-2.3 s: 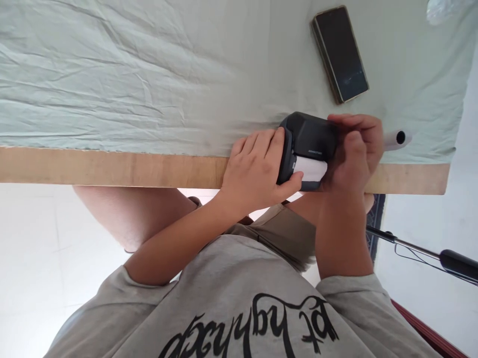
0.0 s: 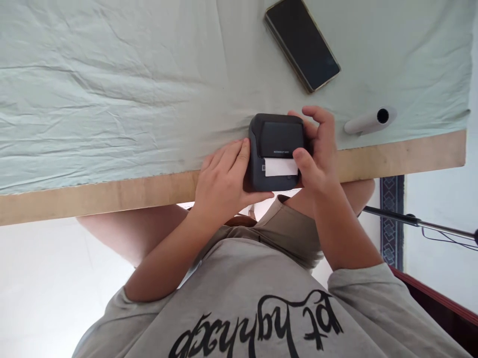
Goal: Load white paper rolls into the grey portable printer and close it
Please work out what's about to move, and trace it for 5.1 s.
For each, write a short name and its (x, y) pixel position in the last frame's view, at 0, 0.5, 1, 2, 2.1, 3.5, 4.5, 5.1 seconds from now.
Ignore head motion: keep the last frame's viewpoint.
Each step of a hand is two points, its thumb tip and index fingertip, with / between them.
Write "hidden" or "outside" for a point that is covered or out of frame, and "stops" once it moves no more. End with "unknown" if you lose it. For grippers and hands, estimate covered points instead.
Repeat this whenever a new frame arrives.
white paper roll with narrow core: (280, 167) (280, 167) (280, 148) (279, 145) (279, 144) (323, 113) stops
left hand: (271, 192)/(251, 141) (274, 187)/(250, 141) (275, 187)/(249, 140) (264, 193)/(250, 139) (264, 193)/(250, 140) (264, 190)/(252, 140) (266, 186)/(252, 139) (264, 185)/(251, 140)
right hand: (292, 155)/(300, 111) (301, 125)/(311, 113) (281, 145)/(273, 135) (276, 145)/(273, 134) (281, 144)/(273, 132) (351, 131)/(377, 101) (363, 132)/(380, 112) (361, 136)/(380, 114)

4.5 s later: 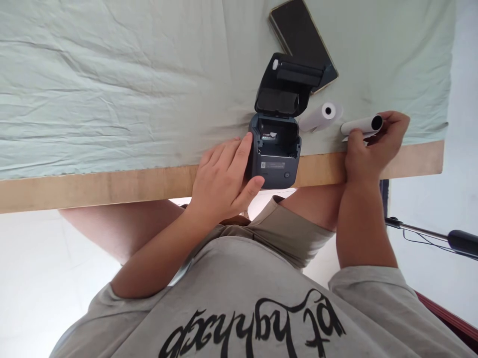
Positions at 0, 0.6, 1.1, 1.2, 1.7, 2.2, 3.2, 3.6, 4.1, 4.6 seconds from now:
grey portable printer: (276, 144) (276, 145) (276, 147) (277, 145) (276, 145) (275, 148) (277, 147) (292, 146) (283, 149) (286, 160)
white paper roll with wide black core: (363, 126) (363, 126) (364, 125) (364, 124) (384, 121) (283, 132) (283, 153) (284, 152) (281, 165) (288, 165)
left hand: (267, 182)/(252, 137) (265, 180)/(251, 137) (264, 176)/(251, 137) (264, 176)/(251, 137) (264, 176)/(250, 136) (265, 176)/(252, 137) (255, 162)/(256, 131) (355, 86)/(348, 23) (325, 100)/(309, 115) (310, 114)/(287, 130)
right hand: (356, 137)/(371, 119) (353, 141)/(371, 121) (341, 135)/(364, 118) (341, 135)/(365, 120) (362, 135)/(396, 121) (282, 141)/(278, 129) (279, 180)/(278, 171) (286, 182)/(278, 172) (291, 180)/(277, 174) (318, 174)/(295, 179)

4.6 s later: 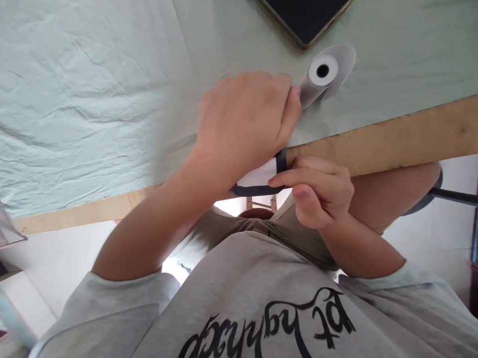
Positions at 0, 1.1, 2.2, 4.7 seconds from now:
grey portable printer: (269, 161) (252, 152) (245, 154) (253, 149)
left hand: (291, 88)/(272, 117) (193, 105)/(224, 117) (227, 176)/(227, 145) (254, 192)/(224, 144)
right hand: (293, 187)/(271, 192) (299, 153)/(299, 150) (306, 148)/(306, 153) (270, 164)/(277, 128)

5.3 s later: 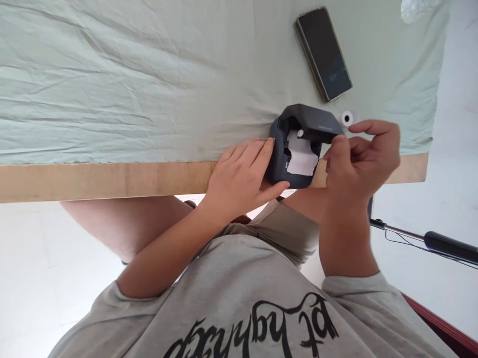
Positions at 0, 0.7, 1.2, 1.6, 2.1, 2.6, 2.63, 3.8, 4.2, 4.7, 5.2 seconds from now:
white paper roll with narrow core: (344, 120) (344, 120) (344, 120) (344, 120) (338, 121) (345, 122) (344, 123) (307, 127) (301, 140) (301, 154) (303, 167)
white paper roll with wide black core: (301, 155) (299, 147) (398, 135) (375, 125) hidden hidden hidden (366, 128) stops
left hand: (286, 182)/(271, 141) (288, 184)/(271, 141) (293, 189)/(274, 143) (293, 188)/(274, 143) (292, 186)/(273, 142) (292, 184)/(273, 142) (292, 184)/(273, 142) (289, 182)/(273, 141) (290, 182)/(273, 141) (285, 195)/(289, 169) (275, 191)/(290, 170)
right hand: (335, 139)/(346, 136) (300, 149)/(298, 136) (388, 137)/(391, 129) (353, 135)/(375, 124) (331, 133)/(340, 106) (329, 135)/(346, 105) (330, 137)/(348, 104) (305, 135)/(311, 129) (310, 148)/(306, 151) (317, 170)/(317, 158) (350, 129)/(355, 110)

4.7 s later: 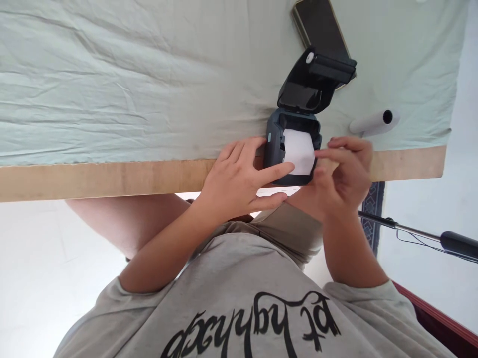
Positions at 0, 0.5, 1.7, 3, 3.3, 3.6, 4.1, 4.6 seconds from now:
white paper roll with narrow core: (299, 149) (302, 163) stops
left hand: (283, 193)/(287, 165) (273, 188)/(288, 167) (279, 182)/(280, 141) (286, 185)/(276, 144) (286, 184)/(288, 140) (278, 183)/(280, 143) (282, 183)/(276, 131) (285, 182)/(271, 134)
right hand: (316, 165)/(315, 153) (351, 120)/(358, 99) (322, 140)/(323, 109) (317, 147)/(326, 104) (312, 151)/(324, 106) (315, 146)/(325, 105) (313, 147)/(318, 112) (312, 145)/(317, 113)

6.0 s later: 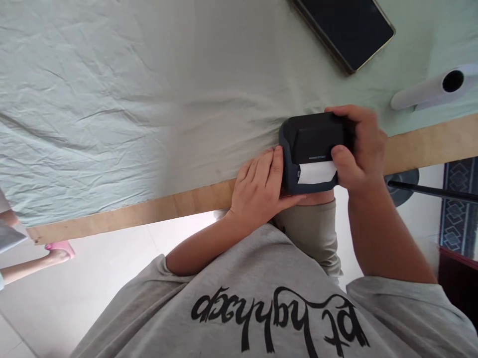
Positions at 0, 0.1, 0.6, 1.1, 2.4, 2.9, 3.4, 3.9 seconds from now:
white paper roll with narrow core: (317, 173) (317, 173) (317, 173) (317, 173) (313, 144) (361, 122) (393, 112) (371, 109)
left hand: (311, 196)/(279, 150) (310, 195)/(279, 149) (309, 191)/(279, 146) (310, 193)/(280, 142) (303, 179)/(284, 147) (300, 194)/(285, 152) (303, 196)/(284, 150) (305, 195)/(283, 148)
right hand: (329, 152)/(331, 110) (329, 152)/(330, 110) (336, 150)/(334, 111) (352, 141)/(338, 110) (300, 146)/(309, 130) (356, 146)/(352, 111) (356, 124)/(377, 107) (429, 104)/outside

